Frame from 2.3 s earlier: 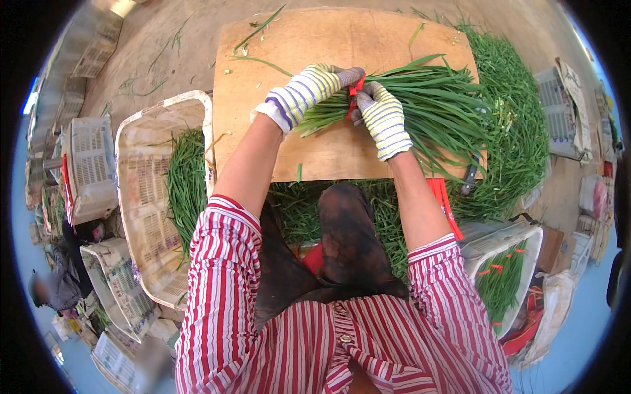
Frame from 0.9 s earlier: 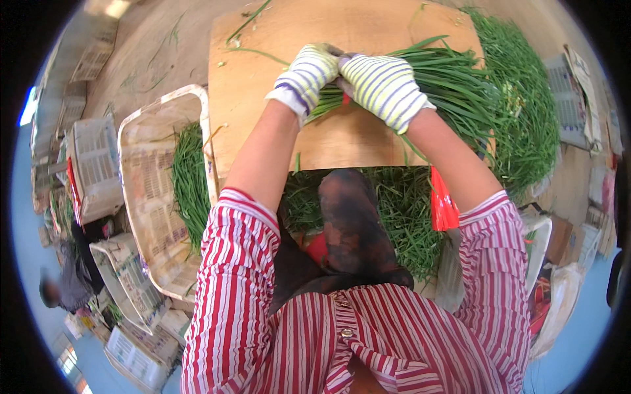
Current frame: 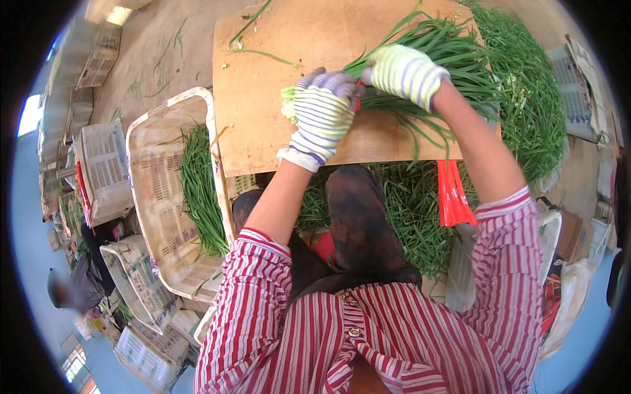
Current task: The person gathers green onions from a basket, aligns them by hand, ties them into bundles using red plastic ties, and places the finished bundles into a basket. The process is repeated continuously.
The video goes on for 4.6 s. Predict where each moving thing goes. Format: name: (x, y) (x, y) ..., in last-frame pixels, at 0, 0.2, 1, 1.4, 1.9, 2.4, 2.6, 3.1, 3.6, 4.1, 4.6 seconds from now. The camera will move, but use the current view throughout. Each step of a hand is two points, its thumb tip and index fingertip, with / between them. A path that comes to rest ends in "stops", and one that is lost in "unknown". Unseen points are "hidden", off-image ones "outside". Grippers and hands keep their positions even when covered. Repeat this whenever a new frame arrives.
tied bundle of green onions: (404, 79) (405, 83) (406, 76) (404, 85) (349, 38) (278, 106) (279, 108) (282, 100) (285, 106) (279, 104) (273, 106)
red plastic tie: (358, 98) (358, 97) (358, 89) (358, 85) (260, 10) (326, 114) (318, 127) (326, 88) (328, 90) (323, 89) hidden
cleaver with black handle: (494, 134) (494, 134) (494, 134) (494, 134) (494, 134) (482, 109) (485, 111) (425, 104) (403, 122) (389, 96) (474, 113)
left hand: (354, 91)/(354, 88) (368, 115)/(367, 110) (353, 77)/(342, 77) (368, 111)/(363, 106) (266, 21)/(284, 12) (331, 128)/(343, 79) (350, 140)/(358, 74) (373, 109)/(371, 89) (375, 102)/(373, 93) (372, 104)/(366, 87) (341, 126)/(348, 79)
right hand: (364, 78)/(371, 80) (346, 87)/(350, 87) (348, 95)/(360, 89) (375, 81)/(378, 65) (319, 58)/(323, 20) (475, 134)/(491, 119) (478, 130)/(487, 115) (425, 144)/(432, 122) (407, 162)/(410, 155) (406, 123)/(404, 117) (470, 128)/(471, 123)

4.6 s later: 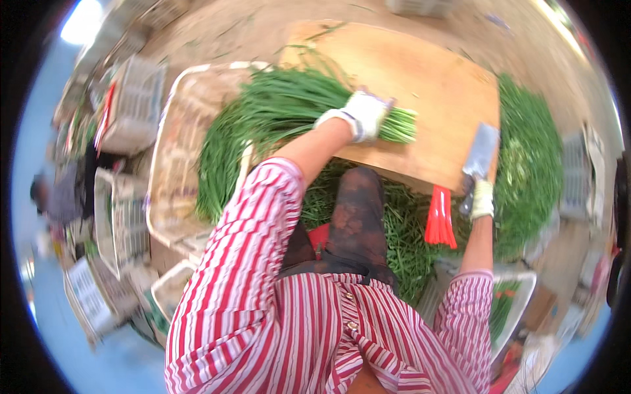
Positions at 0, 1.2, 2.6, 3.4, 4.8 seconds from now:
tied bundle of green onions: (317, 106) (262, 146) (278, 279) (275, 280) hidden
red plastic tie: hidden (262, 175) (240, 262) (240, 262) hidden
left hand: (371, 137)/(388, 103) (179, 230)/(213, 214) (310, 322)/(285, 317) (303, 314)/(297, 315) (286, 189)/(296, 188)
right hand: (473, 173)/(474, 169) (230, 210)/(191, 225) (289, 142)/(260, 145) (317, 151)/(294, 144) (396, 237)/(396, 226)

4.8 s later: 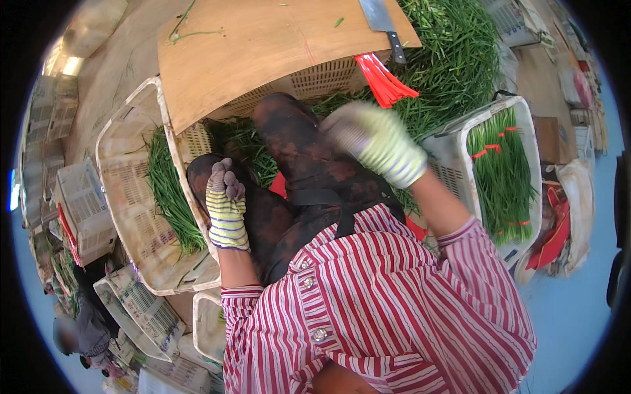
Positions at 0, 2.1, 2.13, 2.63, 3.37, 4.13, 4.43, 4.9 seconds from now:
red plastic tie: hidden (309, 117) (309, 117) (301, 124) (292, 131) (270, 88) (287, 79) (247, 37)
red plastic tie: hidden hidden hidden hidden (285, 87) (370, 14) stops
left hand: (219, 168)/(229, 161) (315, 135)/(334, 147) (311, 134)/(331, 143) (302, 131)/(311, 127) (289, 128)/(301, 125) (275, 84)/(287, 87) (288, 67)/(299, 75) (267, 38)/(265, 43)
right hand: (344, 139)/(337, 128) (311, 34)/(301, 42) (311, 33)/(300, 42) (298, 65)/(302, 69) (290, 80)/(290, 79) outside (276, 8)/(275, 4) (279, 86)/(263, 75)

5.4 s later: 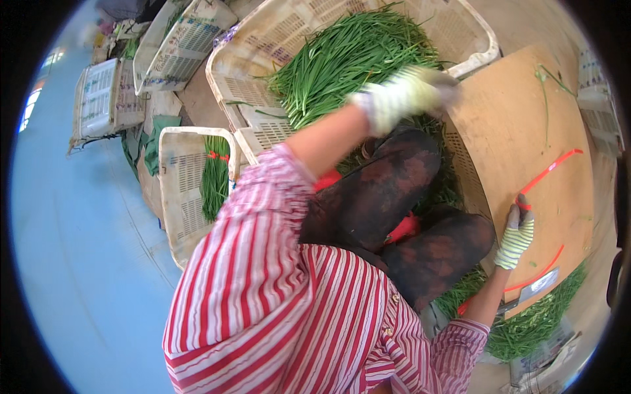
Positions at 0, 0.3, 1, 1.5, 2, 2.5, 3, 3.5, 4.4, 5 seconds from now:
loose bunch of green onions: hidden (312, 77) (315, 82) (323, 68) (343, 83) (389, 25) (394, 64) (453, 97) (463, 144) (437, 144)
left hand: (454, 99)/(449, 89) (308, 101)/(277, 89) (305, 119)/(293, 96) (316, 109)/(313, 109) (317, 115)/(320, 108) (324, 132)/(322, 104) (393, 137)/(420, 132) (478, 168)/(490, 146) (490, 200)/(500, 177) (460, 184)/(466, 161)
right hand: (514, 208)/(521, 198) (522, 194)/(530, 178) (448, 143)/(444, 126) (303, 91)/(310, 101) (329, 103)/(331, 106) (425, 27)/(430, 18) (449, 76)/(455, 78) (456, 257)/(501, 220) (455, 276)/(479, 264) (453, 280)/(464, 259)

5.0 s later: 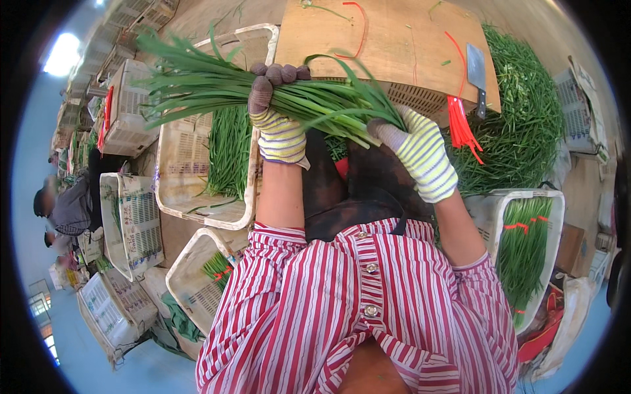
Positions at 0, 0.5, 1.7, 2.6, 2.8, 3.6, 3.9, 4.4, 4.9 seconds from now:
loose bunch of green onions: (261, 91) (242, 106) (306, 171) (336, 178) (324, 181) (320, 179) (324, 177) (322, 181) (328, 179)
left hand: (265, 82)/(264, 74) (223, 104)/(221, 96) (317, 146)/(317, 123) (340, 209)/(355, 187) (324, 210)/(345, 193) (300, 159)/(337, 167) (305, 161)/(336, 168) (302, 165)/(336, 170) (305, 169)/(324, 169)
right hand: (377, 130)/(376, 118) (442, 194)/(445, 180) (376, 90)/(351, 77) (385, 85)/(362, 90) (419, 105)/(422, 107) (470, 163)/(472, 153) (366, 200)/(364, 186) (379, 155)/(382, 147) (368, 138)/(376, 134)

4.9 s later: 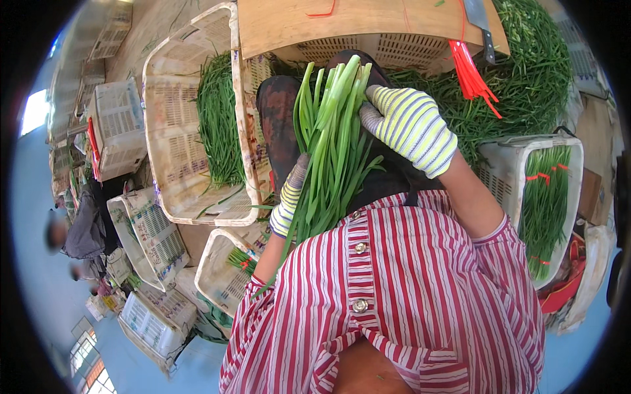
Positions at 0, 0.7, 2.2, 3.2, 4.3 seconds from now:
loose bunch of green onions: (328, 163) (330, 161) (345, 166) (358, 171) (365, 166)
left hand: (300, 155)/(323, 147) (292, 158)/(341, 155) (324, 177)/(338, 150) (346, 180)/(350, 152) (359, 208)/(361, 149)
right hand: (365, 109)/(374, 100) (385, 113)/(370, 100) (389, 103)/(386, 85) (385, 129)/(363, 116) (412, 65)/(415, 56)

